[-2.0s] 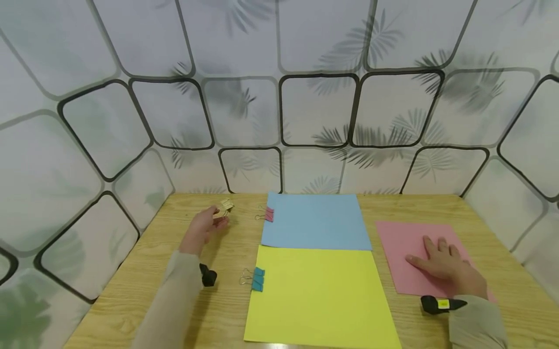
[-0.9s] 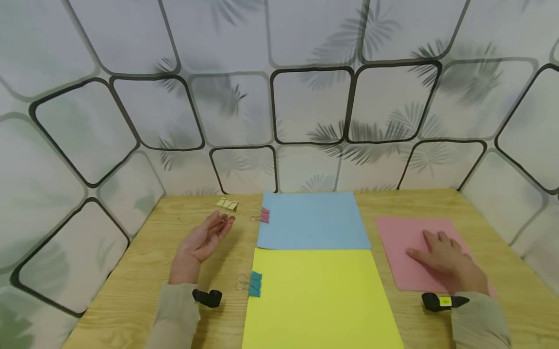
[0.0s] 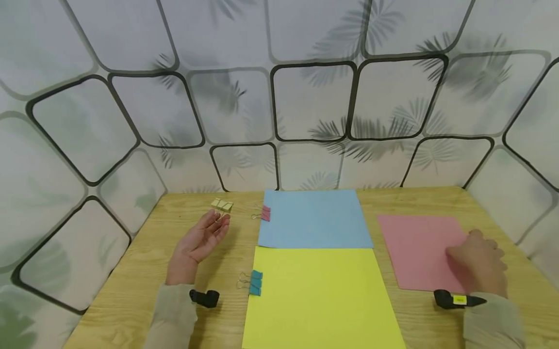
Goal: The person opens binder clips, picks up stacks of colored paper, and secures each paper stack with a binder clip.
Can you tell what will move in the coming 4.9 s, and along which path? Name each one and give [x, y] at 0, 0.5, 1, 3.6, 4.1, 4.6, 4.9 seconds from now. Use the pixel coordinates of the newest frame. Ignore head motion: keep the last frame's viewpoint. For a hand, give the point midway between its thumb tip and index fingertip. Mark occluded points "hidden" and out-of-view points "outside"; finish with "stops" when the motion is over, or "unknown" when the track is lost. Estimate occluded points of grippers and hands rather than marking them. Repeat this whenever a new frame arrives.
yellow binder clip: [222, 206] [220, 205] [222, 206] [221, 211] [223, 211] [229, 211] [233, 211]
pink paper stack: [428, 252] [428, 252] [428, 252] [428, 241] [417, 231] [407, 221] [391, 217]

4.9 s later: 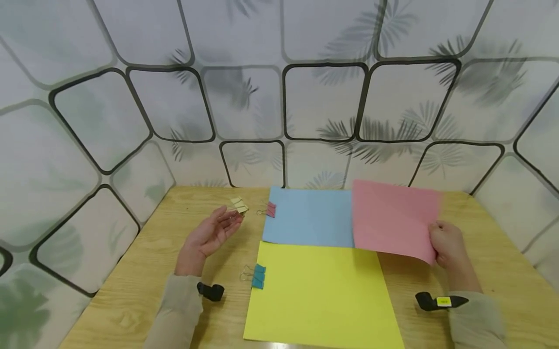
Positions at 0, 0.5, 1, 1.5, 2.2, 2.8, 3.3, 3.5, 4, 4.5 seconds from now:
yellow binder clip: [239, 206] [255, 214] [263, 217] [278, 223] [285, 223] [285, 224] stops
pink paper stack: [396, 219] [372, 217] [350, 219] [339, 226] [337, 227] [337, 228] [335, 229] [334, 229] stops
left hand: [232, 209] [247, 215] [254, 219] [268, 223] [273, 224] stops
right hand: [429, 225] [400, 217] [377, 214] [368, 217] [368, 218] [369, 216] [369, 214] [368, 214] [367, 212] [364, 211]

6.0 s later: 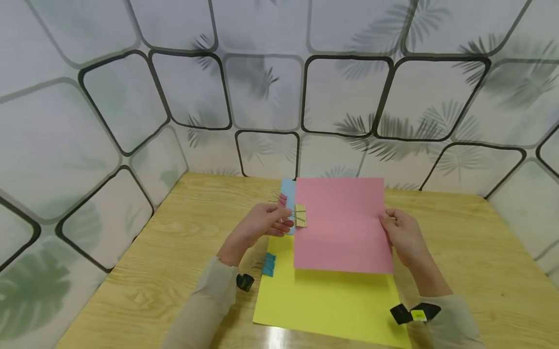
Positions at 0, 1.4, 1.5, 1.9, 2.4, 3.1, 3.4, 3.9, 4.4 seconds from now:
yellow binder clip: [300, 216] [367, 219] [373, 220] [394, 229] [412, 235] [419, 240] stops
pink paper stack: [341, 224] [403, 230] [409, 231] [429, 239] [443, 246] [450, 250] [449, 251] [447, 255] [444, 254]
left hand: [291, 214] [353, 219] [359, 220] [373, 223] [394, 229] [401, 233] stops
right hand: [379, 212] [443, 223] [449, 225] [468, 234] [486, 241] [492, 248] [493, 249] [495, 251] [497, 251]

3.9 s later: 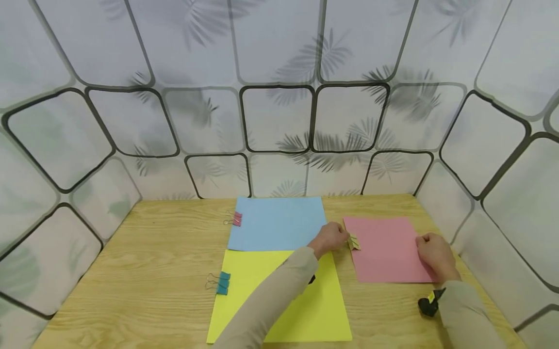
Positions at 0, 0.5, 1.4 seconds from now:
left hand: [343, 238] [343, 236] [303, 216]

